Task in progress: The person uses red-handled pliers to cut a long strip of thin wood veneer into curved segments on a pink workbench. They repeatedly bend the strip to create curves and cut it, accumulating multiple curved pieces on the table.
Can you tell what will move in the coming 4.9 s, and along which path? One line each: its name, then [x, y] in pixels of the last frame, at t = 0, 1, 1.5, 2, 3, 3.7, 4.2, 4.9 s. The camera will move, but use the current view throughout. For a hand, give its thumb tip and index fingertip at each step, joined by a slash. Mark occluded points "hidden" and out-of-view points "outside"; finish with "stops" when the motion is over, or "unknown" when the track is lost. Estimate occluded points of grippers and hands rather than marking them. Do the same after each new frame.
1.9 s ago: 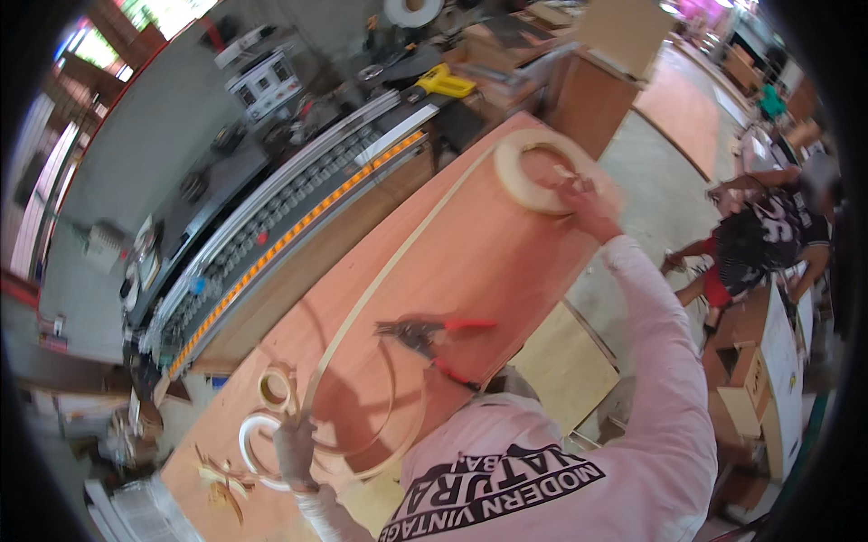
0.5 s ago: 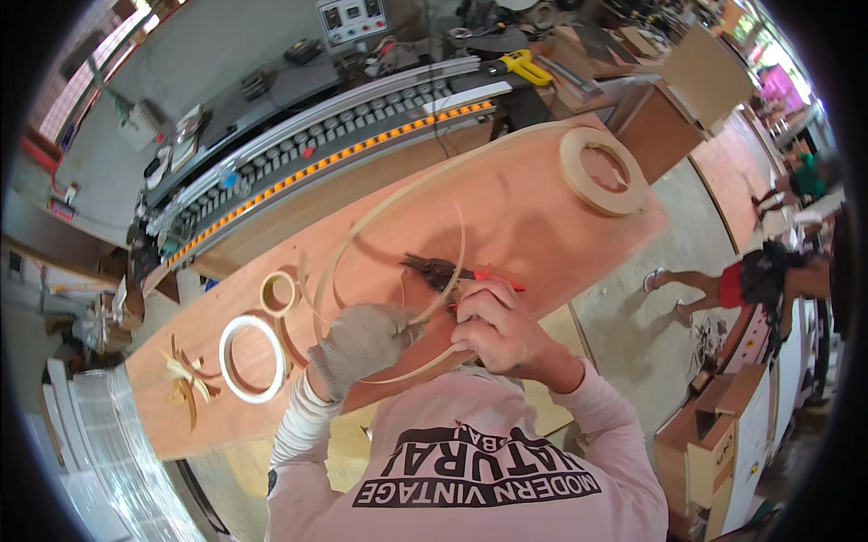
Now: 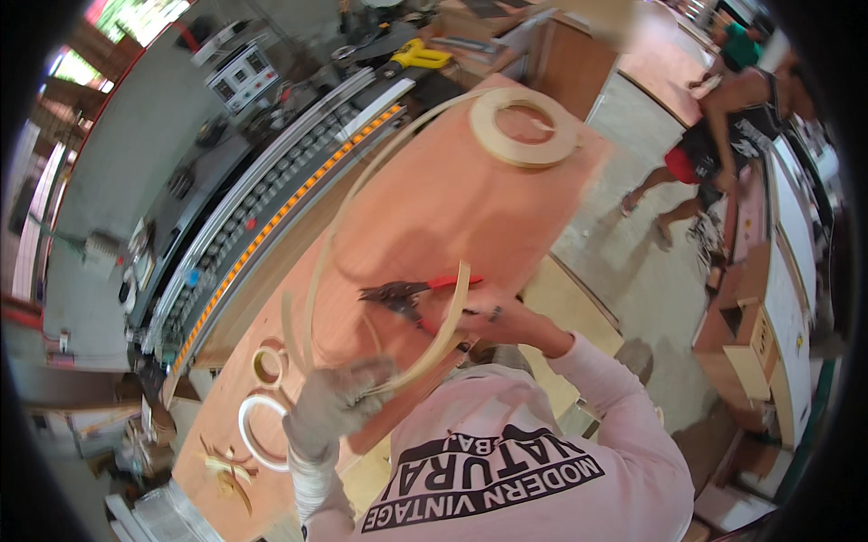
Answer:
large roll of wood veneer: [523, 127] [513, 131] [486, 143] [521, 154] [530, 176] [524, 173] [525, 173] [522, 138]
curved wood veneer strip: [437, 350] [397, 403] [343, 364] [410, 375] [428, 350] [424, 349] [427, 358] [370, 356]
left hand: [379, 398]/[382, 371] [357, 417]/[353, 396] [376, 371]/[377, 357] [363, 367]/[369, 360] [339, 362]/[352, 357] [343, 344]/[352, 342] [342, 350]/[354, 352] [400, 349]/[359, 378]
right hand: [450, 333]/[450, 329] [466, 388]/[458, 389] [434, 376]/[404, 379] [498, 351]/[453, 362] [477, 336]/[470, 335] [470, 340]/[462, 344] [462, 346]/[460, 360] [477, 369]/[474, 375]

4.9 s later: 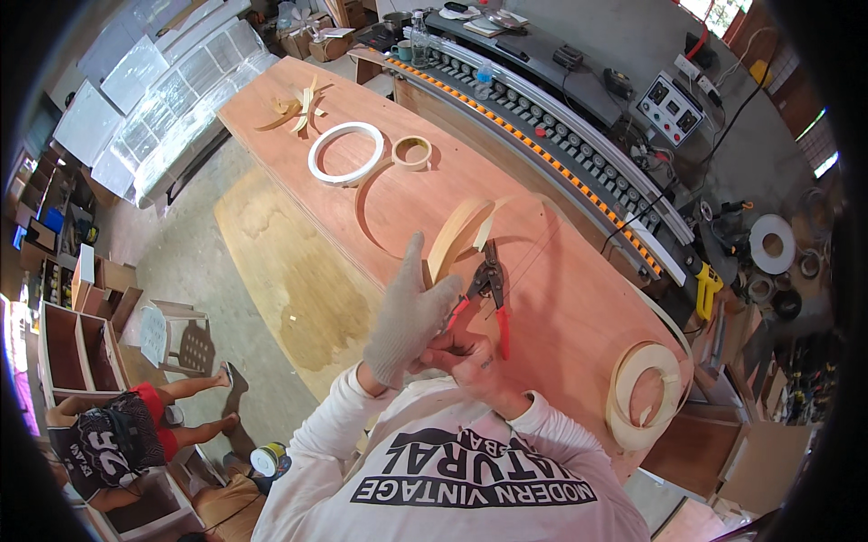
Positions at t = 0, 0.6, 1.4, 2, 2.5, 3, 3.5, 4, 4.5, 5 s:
curved wood veneer strip: [445, 251] [452, 289] [466, 269] [470, 298] [464, 308] [461, 322] [461, 324] [457, 329] [462, 329] [456, 301]
left hand: [455, 280]/[421, 240] [438, 277]/[472, 283] [440, 321]/[452, 330] [403, 370]/[411, 378] [379, 390]/[391, 396] [440, 347]/[431, 316] [456, 338]/[456, 345] [452, 342]/[450, 351] [461, 337]/[457, 353] [443, 314]/[444, 324]
right hand: [427, 354]/[420, 351] [437, 374]/[433, 374] [465, 285]/[435, 282] [489, 265]/[475, 263] [520, 240]/[500, 244] [483, 289]/[465, 286] [469, 318]/[447, 309] [469, 323]/[453, 317] [466, 322]/[458, 324] [444, 322]/[477, 286]

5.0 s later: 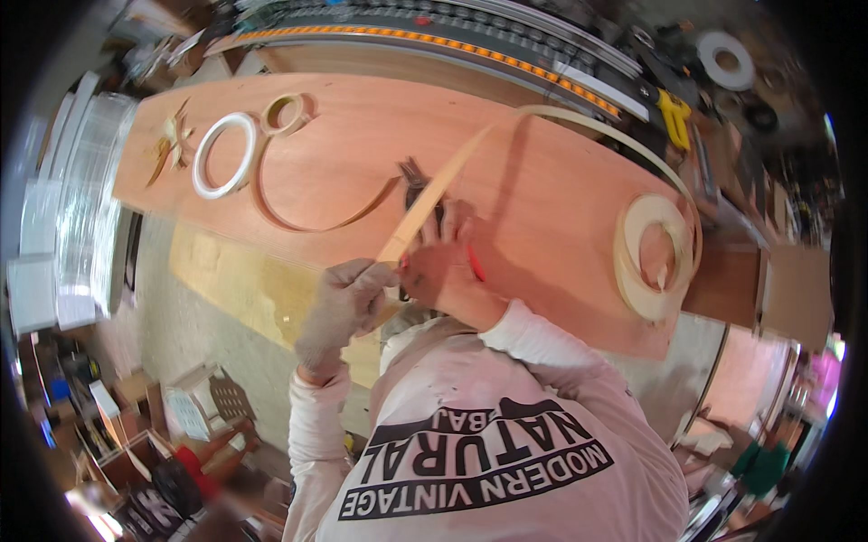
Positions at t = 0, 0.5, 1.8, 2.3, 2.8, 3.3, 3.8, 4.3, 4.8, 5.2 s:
red-handled pliers: [423, 199] [448, 225] [486, 282] [500, 279] [499, 281] [506, 275] [501, 287] [499, 294] [493, 293] [483, 258]
curved wood veneer strip: [391, 255] [333, 219] [393, 217] [406, 247] [418, 255] [417, 258] [421, 267] [419, 274] [407, 278] [358, 267]
curved wood veneer strip: hidden hidden hidden hidden hidden hidden hidden hidden [414, 266] [364, 243]
left hand: [383, 277]/[391, 287] [325, 223]/[320, 240] [385, 222]/[387, 247] [404, 253]/[407, 276] [415, 259]/[414, 288] [410, 264]/[417, 286] [416, 272]/[419, 295] [412, 279]/[418, 301] [400, 285]/[407, 304] [370, 269]/[375, 281]
right hand: [399, 273]/[415, 217] [394, 260]/[426, 219] [525, 356]/[484, 329] [552, 329]/[512, 318] [547, 331]/[511, 321] [551, 325]/[509, 320] [549, 335]/[508, 330] [543, 341]/[516, 334] [535, 337]/[509, 322] [505, 313]/[505, 253]

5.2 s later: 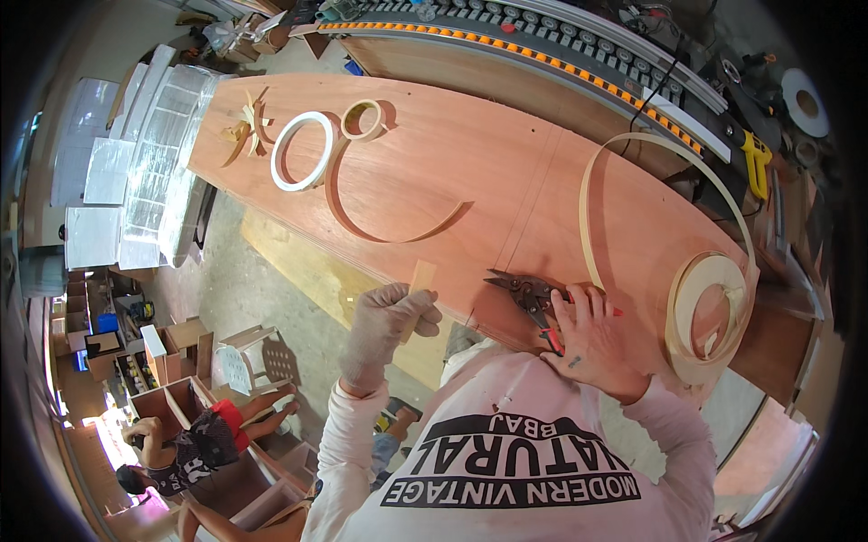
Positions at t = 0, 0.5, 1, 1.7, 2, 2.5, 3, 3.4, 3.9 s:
red-handled pliers: [537, 297] [563, 313] stops
curved wood veneer strip: [418, 287] [449, 306] [483, 327] [556, 365] [592, 364] [616, 269] [586, 206] [590, 233] [582, 171]
curved wood veneer strip: [423, 274] [452, 306] [485, 343] [358, 224] [383, 215] stops
left hand: [428, 293]/[432, 302] [484, 316]/[483, 312] [481, 311]/[498, 314] [432, 179]/[422, 179] [531, 241]/[532, 205] [520, 333]/[523, 290] [469, 201]/[475, 192] [566, 196]/[572, 197] [592, 206]/[590, 217]
right hand: [549, 350]/[561, 293] [474, 299]/[481, 296] [501, 288]/[494, 289] [630, 318]/[618, 317] [660, 329]/[652, 323] [697, 259]/[687, 251] [595, 267]/[602, 254] [599, 268]/[588, 249] [574, 280]/[565, 253]

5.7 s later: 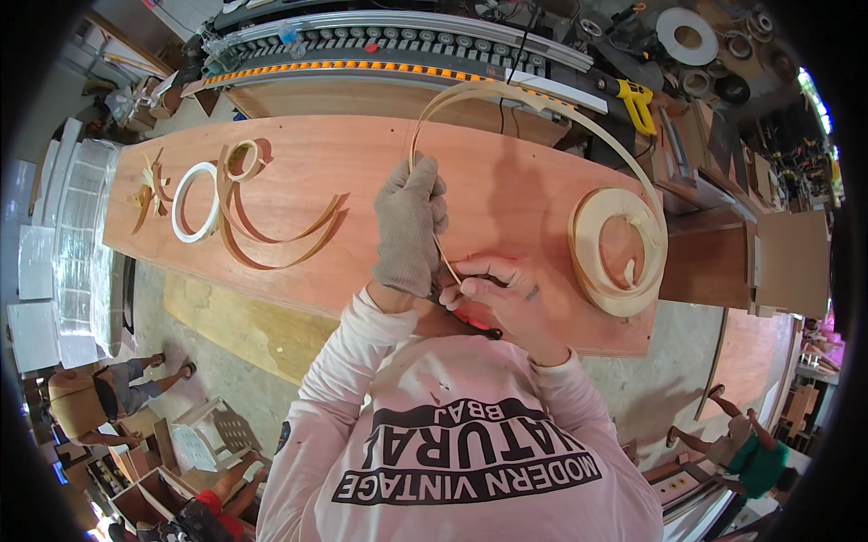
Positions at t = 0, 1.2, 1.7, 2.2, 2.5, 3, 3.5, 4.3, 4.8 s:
curved wood veneer strip: [414, 156] [476, 174] [499, 189] [502, 190] [524, 162] [504, 178] [517, 181] [475, 219] [457, 240]
left hand: [430, 161]/[433, 168] [447, 250]/[414, 200] [442, 284]/[415, 230] [516, 211]/[485, 158] [532, 190]/[512, 155] [519, 178]/[511, 159] [524, 189]/[510, 153] [527, 180]/[530, 194] [514, 191]/[523, 201]
right hand: [465, 280]/[455, 274] [470, 180]/[479, 187] [496, 186]/[487, 184] [472, 232]/[466, 222] [468, 230]/[463, 217] [453, 236]/[448, 230] [453, 237]/[448, 226] [441, 251]/[440, 265] [431, 254]/[433, 261]

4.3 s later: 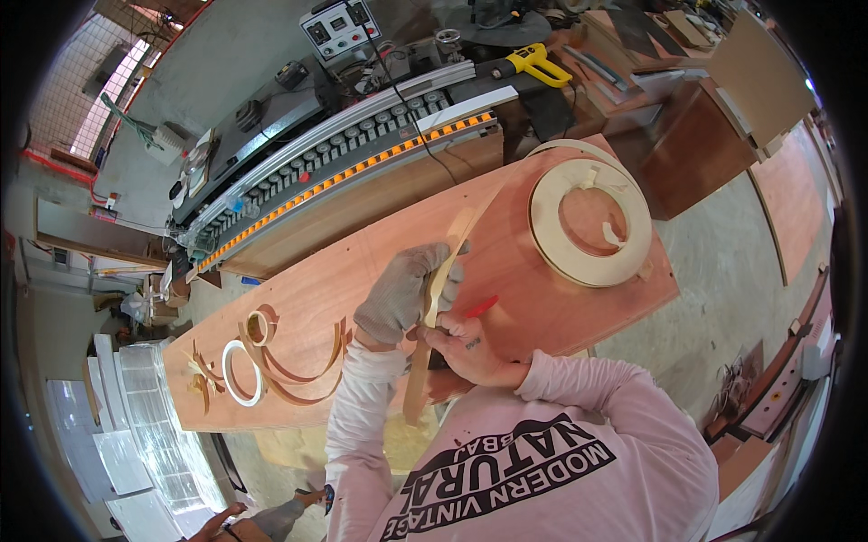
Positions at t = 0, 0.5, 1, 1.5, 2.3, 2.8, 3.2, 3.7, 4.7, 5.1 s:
red-handled pliers: [448, 346] [448, 346] [448, 346] [448, 346] [448, 346] [453, 351] [475, 339] [517, 348] [510, 351] [512, 355]
large roll of wood veneer: [589, 221] [589, 222] [591, 220] [591, 218] [590, 221] [583, 224] [577, 226] [566, 232] [569, 229] [574, 227]
curved wood veneer strip: [433, 298] [429, 322] [457, 283] [459, 303] [467, 327] [436, 315] [422, 315] [436, 320] [450, 333] [451, 337]
left hand: [445, 247]/[462, 250] [444, 260]/[461, 259] [452, 312]/[468, 301] [456, 316]/[466, 327] [467, 339]/[470, 357] [432, 329]/[443, 341] [417, 327]/[428, 338] [427, 331]/[438, 346] [442, 342]/[451, 358] [444, 345]/[451, 362]
right hand: [426, 334]/[433, 344] [420, 342]/[425, 345] [482, 270]/[454, 252] [463, 285]/[454, 292] [465, 307]/[462, 319] [469, 375]/[451, 329] [518, 357]/[500, 315] [552, 373]/[551, 371] [539, 378]/[536, 379] [545, 384]/[545, 383]

